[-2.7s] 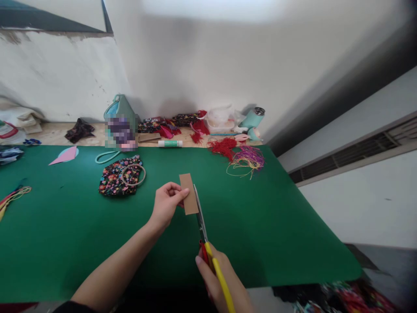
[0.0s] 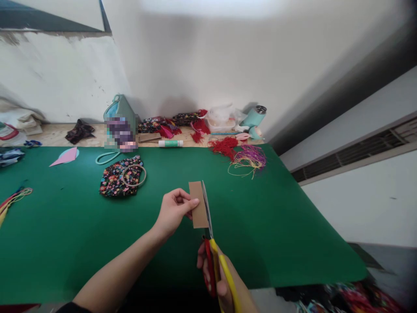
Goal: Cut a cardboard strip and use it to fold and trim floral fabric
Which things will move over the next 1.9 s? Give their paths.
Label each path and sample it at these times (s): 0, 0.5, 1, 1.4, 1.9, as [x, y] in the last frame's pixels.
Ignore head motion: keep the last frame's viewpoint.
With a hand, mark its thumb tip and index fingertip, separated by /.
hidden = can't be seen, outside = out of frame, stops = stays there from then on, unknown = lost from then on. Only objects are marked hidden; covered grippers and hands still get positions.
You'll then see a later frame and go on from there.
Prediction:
brown cardboard strip: [199, 204] [199, 206] [197, 200] [190, 198] [195, 193]
scissors with red and yellow handles: [211, 242] [210, 237] [215, 238] [218, 239] [221, 242]
left hand: [201, 199]/[189, 202] [202, 201]/[189, 203] [199, 196]/[194, 197] [196, 199]/[202, 191] [191, 198]/[198, 185]
right hand: [224, 295]/[203, 248] [184, 266]/[204, 256] unknown

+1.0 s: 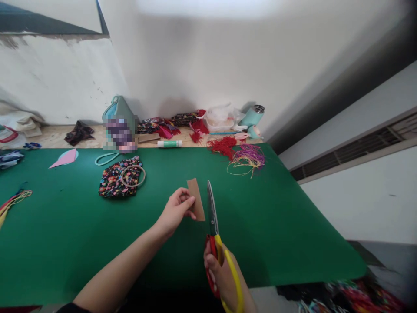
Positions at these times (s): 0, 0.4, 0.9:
left hand: [199, 196]/[193, 196] [195, 199]/[202, 190] [190, 198]/[197, 184]

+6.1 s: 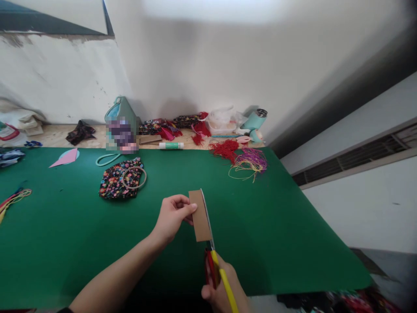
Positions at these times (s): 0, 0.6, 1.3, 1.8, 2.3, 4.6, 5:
brown cardboard strip: [200, 216] [195, 204] [189, 195] [195, 203] [196, 205] [196, 200] [190, 192]
scissors with red and yellow handles: [212, 250] [217, 252] [216, 254] [220, 247] hidden [224, 248] [224, 247]
left hand: [200, 205]/[192, 208] [193, 194]/[187, 197] [191, 194]/[179, 191] [195, 199]/[189, 197] [197, 200]/[189, 198] [197, 200]/[186, 198] [196, 197]/[184, 200]
right hand: [192, 287]/[202, 272] [225, 277]/[204, 270] [221, 283]/[201, 267] [242, 296]/[207, 260] unknown

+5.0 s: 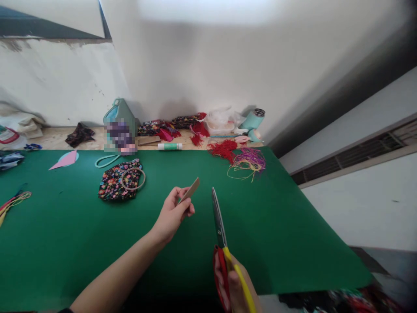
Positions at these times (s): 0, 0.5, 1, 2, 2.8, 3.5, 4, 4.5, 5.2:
brown cardboard strip: [188, 192] [196, 195] [190, 193] [198, 203] [203, 213] [202, 207] [195, 198] [195, 195] [199, 190]
scissors with red and yellow handles: [223, 247] [220, 247] [219, 246] [214, 251] [213, 242] [256, 201] [257, 192] stops
left hand: [194, 197]/[182, 200] [195, 201]/[197, 198] [194, 197]/[190, 197] [203, 209]/[196, 212] [208, 219]/[202, 224] [206, 213]/[199, 214] [200, 204]/[200, 204] [198, 201]/[192, 196] [196, 202]/[195, 202]
right hand: [233, 271]/[216, 269] [227, 266]/[213, 271] [239, 293]/[209, 263] [190, 303]/[208, 272] [196, 285]/[203, 260] [249, 209]/[256, 213] [257, 200]/[267, 198] [191, 192]/[190, 190] [197, 189]/[196, 183]

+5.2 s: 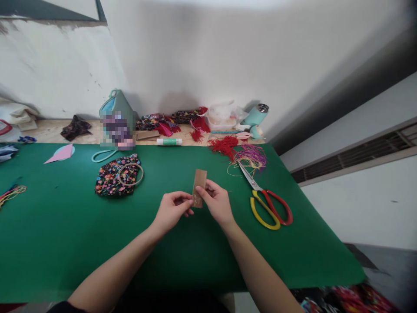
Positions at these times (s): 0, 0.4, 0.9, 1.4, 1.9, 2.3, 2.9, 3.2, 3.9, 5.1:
brown cardboard strip: [199, 188] [187, 181] stops
left hand: [196, 200]/[194, 200] [194, 194]/[187, 195] [193, 196]/[188, 197] [192, 196]/[186, 197] [193, 195]/[186, 197] [193, 198]/[187, 198] [193, 198]/[186, 198] [192, 196]/[186, 197] [193, 200]/[190, 202] [192, 200]/[191, 201]
right hand: [197, 187]/[197, 181] [194, 193]/[192, 194] [195, 193]/[191, 195] [206, 188]/[203, 191] [194, 194]/[191, 195] [195, 195]/[191, 197] [203, 191]/[201, 193] [210, 186]/[207, 184] [195, 194]/[191, 194] [196, 194]/[192, 194]

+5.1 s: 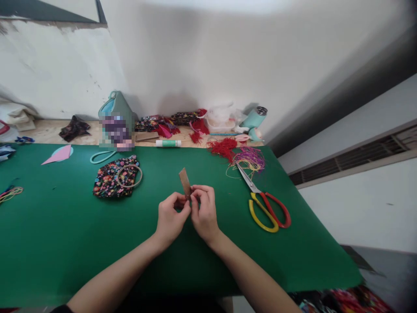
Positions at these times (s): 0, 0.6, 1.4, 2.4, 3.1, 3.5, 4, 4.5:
brown cardboard strip: [186, 184] [187, 184] [186, 184] [186, 184] [177, 194] stops
right hand: [195, 196]/[191, 196] [193, 195]/[190, 196] [193, 195]/[189, 195] [206, 188]/[204, 191] [201, 195]/[193, 192] [203, 192]/[199, 184] [202, 190]/[201, 187] [200, 191]/[200, 186]

